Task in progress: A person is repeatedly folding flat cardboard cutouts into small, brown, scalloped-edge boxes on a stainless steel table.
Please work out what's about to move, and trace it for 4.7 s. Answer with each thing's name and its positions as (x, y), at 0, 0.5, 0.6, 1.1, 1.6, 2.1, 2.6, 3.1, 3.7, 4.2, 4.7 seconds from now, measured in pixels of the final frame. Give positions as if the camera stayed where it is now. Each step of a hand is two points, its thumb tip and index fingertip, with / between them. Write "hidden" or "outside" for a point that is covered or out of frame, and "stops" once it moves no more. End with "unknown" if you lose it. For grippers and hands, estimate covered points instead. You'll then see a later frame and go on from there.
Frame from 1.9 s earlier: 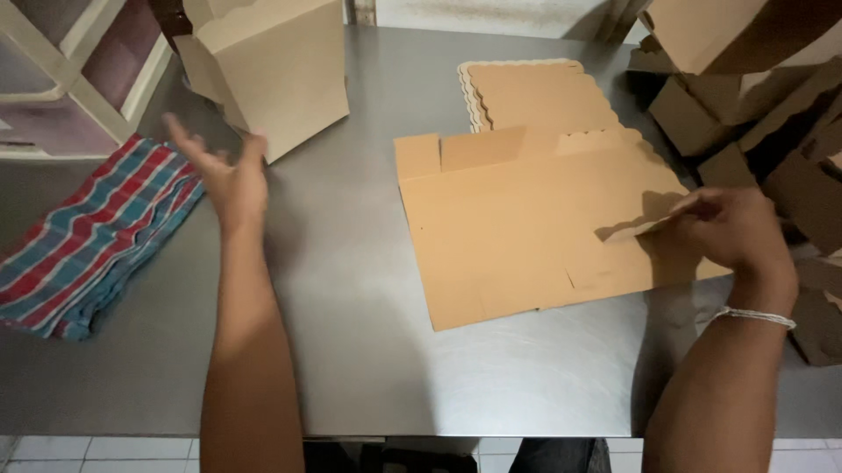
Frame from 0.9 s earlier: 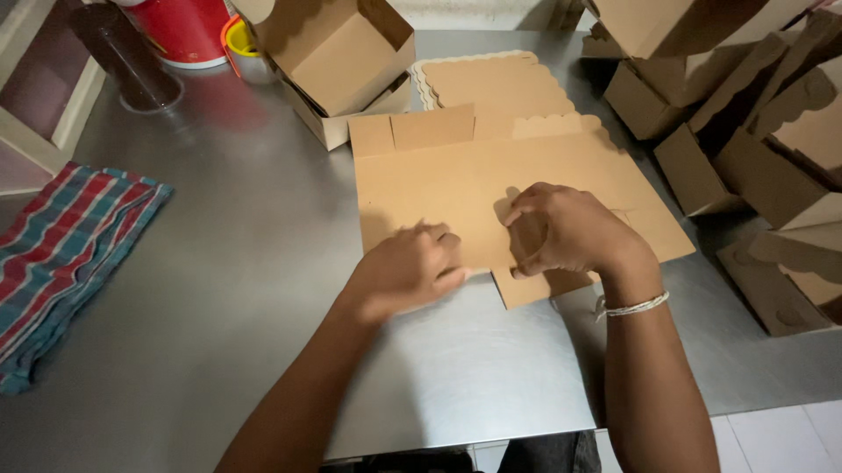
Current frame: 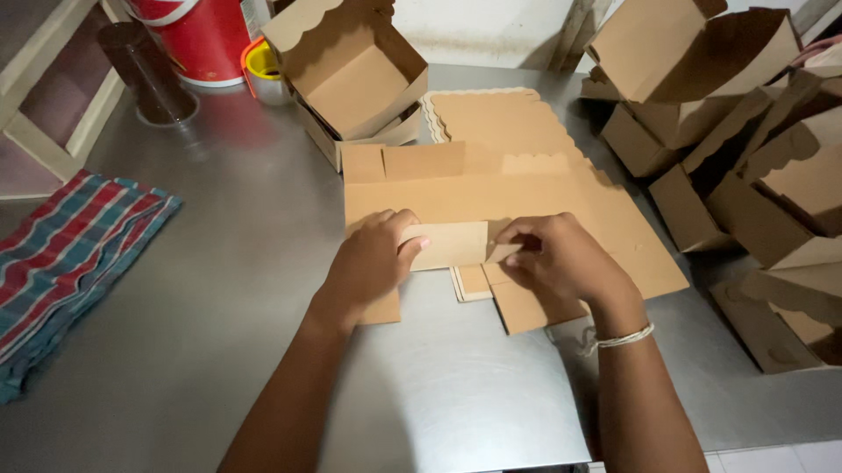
scalloped brown cardboard box cutout: (467, 210) (467, 208) (470, 210) (474, 200) (504, 199) (504, 192) (500, 194) (503, 199) (483, 210) (461, 204) (475, 202)
left hand: (419, 242)/(414, 236) (432, 257)/(429, 226) (434, 258)/(419, 230) (361, 253)/(387, 228) (447, 263)/(434, 272) (428, 254)/(415, 247) (365, 220)/(386, 197) (407, 244)/(409, 225) (442, 282)/(449, 292) (433, 274)/(420, 280) (420, 267)/(412, 247)
right hand: (512, 265)/(503, 249) (504, 261)/(499, 255) (498, 272)/(499, 266) (523, 251)/(514, 246) (563, 249)/(545, 250) (460, 271)/(465, 260) (429, 295)/(425, 248) (538, 285)/(517, 284) (567, 304)/(559, 321) (537, 289)/(527, 291) (535, 277)/(541, 282)

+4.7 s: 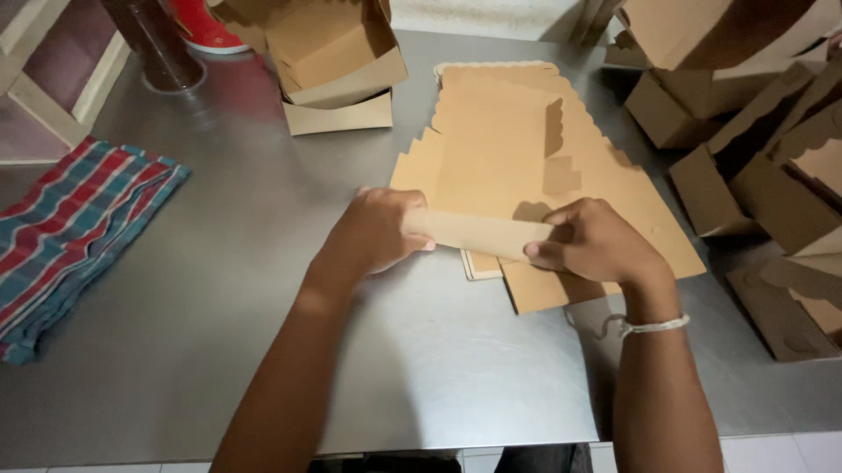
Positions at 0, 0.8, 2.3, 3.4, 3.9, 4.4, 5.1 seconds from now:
scalloped brown cardboard box cutout: (487, 177) (481, 187) (508, 192) (482, 157) (454, 174) (575, 107) (524, 107)
left hand: (428, 243)/(421, 223) (466, 285)/(415, 227) (482, 217)/(468, 223) (468, 171)/(476, 179) (508, 204)/(516, 215) (513, 209)/(473, 169) (536, 185)/(550, 144)
right hand: (545, 256)/(552, 262) (491, 295)/(469, 237) (656, 176)/(650, 186) (565, 239)/(541, 228) (504, 264)/(510, 271) (559, 206)/(567, 214) (544, 217)/(544, 224)

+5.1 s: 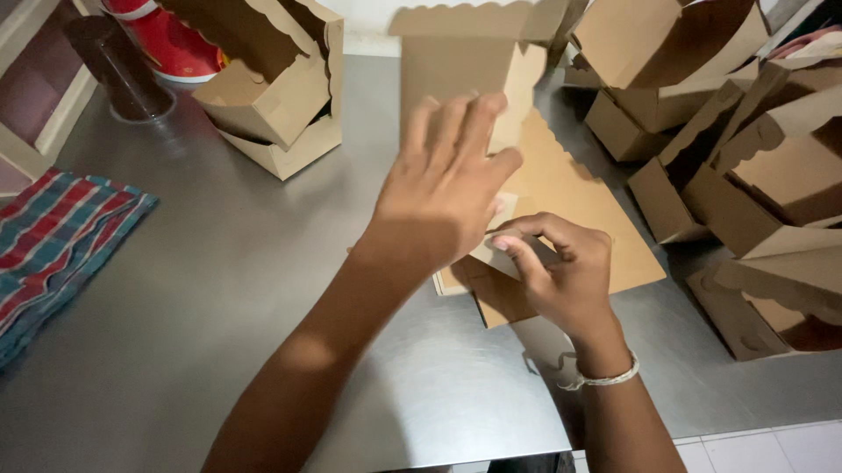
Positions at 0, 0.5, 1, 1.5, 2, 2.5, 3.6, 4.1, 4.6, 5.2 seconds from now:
scalloped brown cardboard box cutout: (474, 131) (442, 152) (416, 156) (433, 158) (431, 165) (435, 166) (450, 156) (453, 159) (463, 169) (463, 179)
left hand: (490, 204)/(501, 164) (452, 210)/(462, 219) (465, 243)/(463, 241) (483, 229)/(489, 237) (476, 253)/(485, 244) (474, 242)/(494, 240) (492, 228)/(497, 250) (497, 251)/(496, 255) (434, 234)/(449, 237) (496, 231)/(501, 247)
right hand: (498, 234)/(500, 240) (512, 249)/(501, 250) (471, 257)/(464, 271) (468, 247)/(486, 282) (484, 255)/(489, 277) (476, 247)/(484, 271) (502, 243)/(497, 267) (507, 242)/(507, 271) (556, 226)/(576, 174) (530, 254)/(509, 249)

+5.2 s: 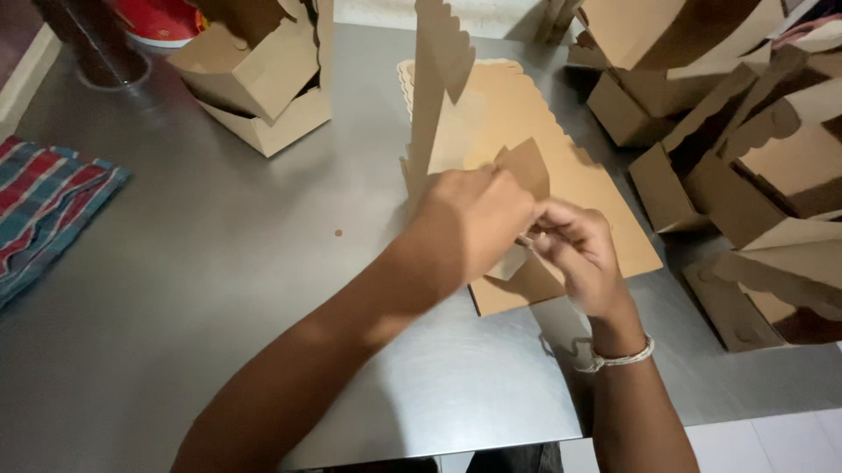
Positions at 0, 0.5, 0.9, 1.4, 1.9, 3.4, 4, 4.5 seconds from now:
scalloped brown cardboard box cutout: (460, 158) (433, 158) (416, 155) (406, 153) (400, 164) (400, 162) (389, 162) (383, 167)
left hand: (494, 214)/(499, 231) (477, 234)/(483, 228) (484, 215)/(493, 224) (474, 215)/(476, 209) (488, 215)/(494, 184) (472, 209)/(479, 207) stops
right hand: (529, 240)/(507, 234) (501, 226)/(503, 226) (504, 238)/(506, 233) (506, 200)/(503, 227) (506, 207)/(512, 234) (498, 213)/(487, 233) (500, 210)/(484, 224) (498, 213)/(481, 227)

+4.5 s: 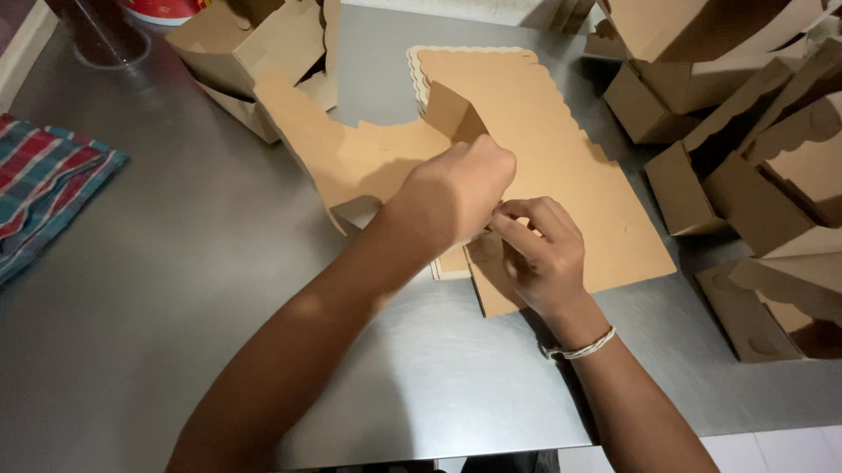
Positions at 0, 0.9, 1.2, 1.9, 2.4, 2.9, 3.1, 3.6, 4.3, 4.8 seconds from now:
scalloped brown cardboard box cutout: (388, 160) (383, 155) (382, 158) (379, 161) (374, 167) (465, 137) (499, 124) (442, 131) (432, 129) (409, 139)
left hand: (477, 207)/(484, 203) (466, 188)/(479, 192) (479, 209)/(483, 205) (471, 214)/(476, 221) (476, 205)/(484, 231) (523, 236)/(523, 251) (507, 214)/(480, 259) (480, 231)/(461, 276) (441, 224)/(435, 256) (451, 212)/(435, 242)
right hand: (507, 213)/(489, 227) (499, 221)/(486, 225) (498, 219)/(474, 228) (484, 227)/(468, 238) (469, 232)/(471, 235) (506, 215)/(519, 225) (493, 221)/(497, 217) (486, 226)/(478, 232) (477, 200)/(482, 183) (518, 179)/(511, 186)

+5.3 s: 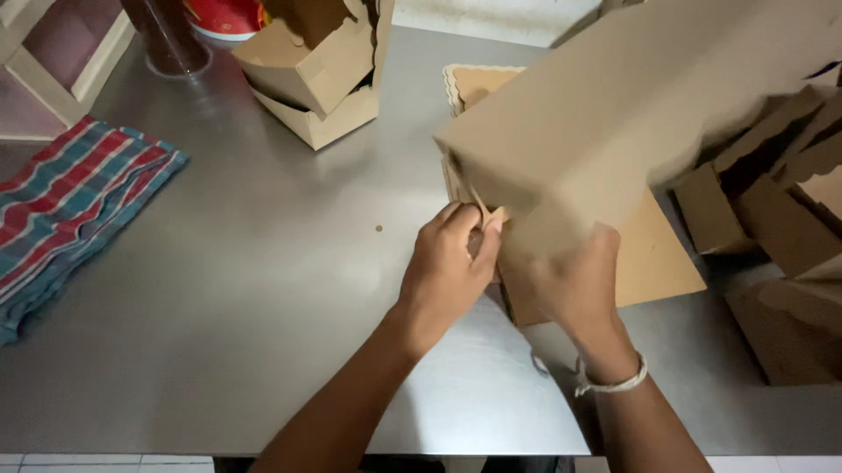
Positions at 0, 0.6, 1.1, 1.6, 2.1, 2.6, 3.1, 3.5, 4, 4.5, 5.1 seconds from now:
scalloped brown cardboard box cutout: (579, 151) (564, 161) (539, 156) (543, 150) (559, 155) (568, 158) (569, 160) (576, 162) (590, 172) (598, 180) (604, 197)
right hand: (530, 250)/(543, 232) (505, 231)/(502, 236) (512, 225)/(507, 230) (508, 223)/(502, 226) (509, 221)/(502, 226) (504, 222)/(497, 228) (504, 228)/(497, 234) (496, 232)/(491, 228) (517, 234)/(503, 233) (513, 227)/(507, 229) (509, 229)/(504, 231)

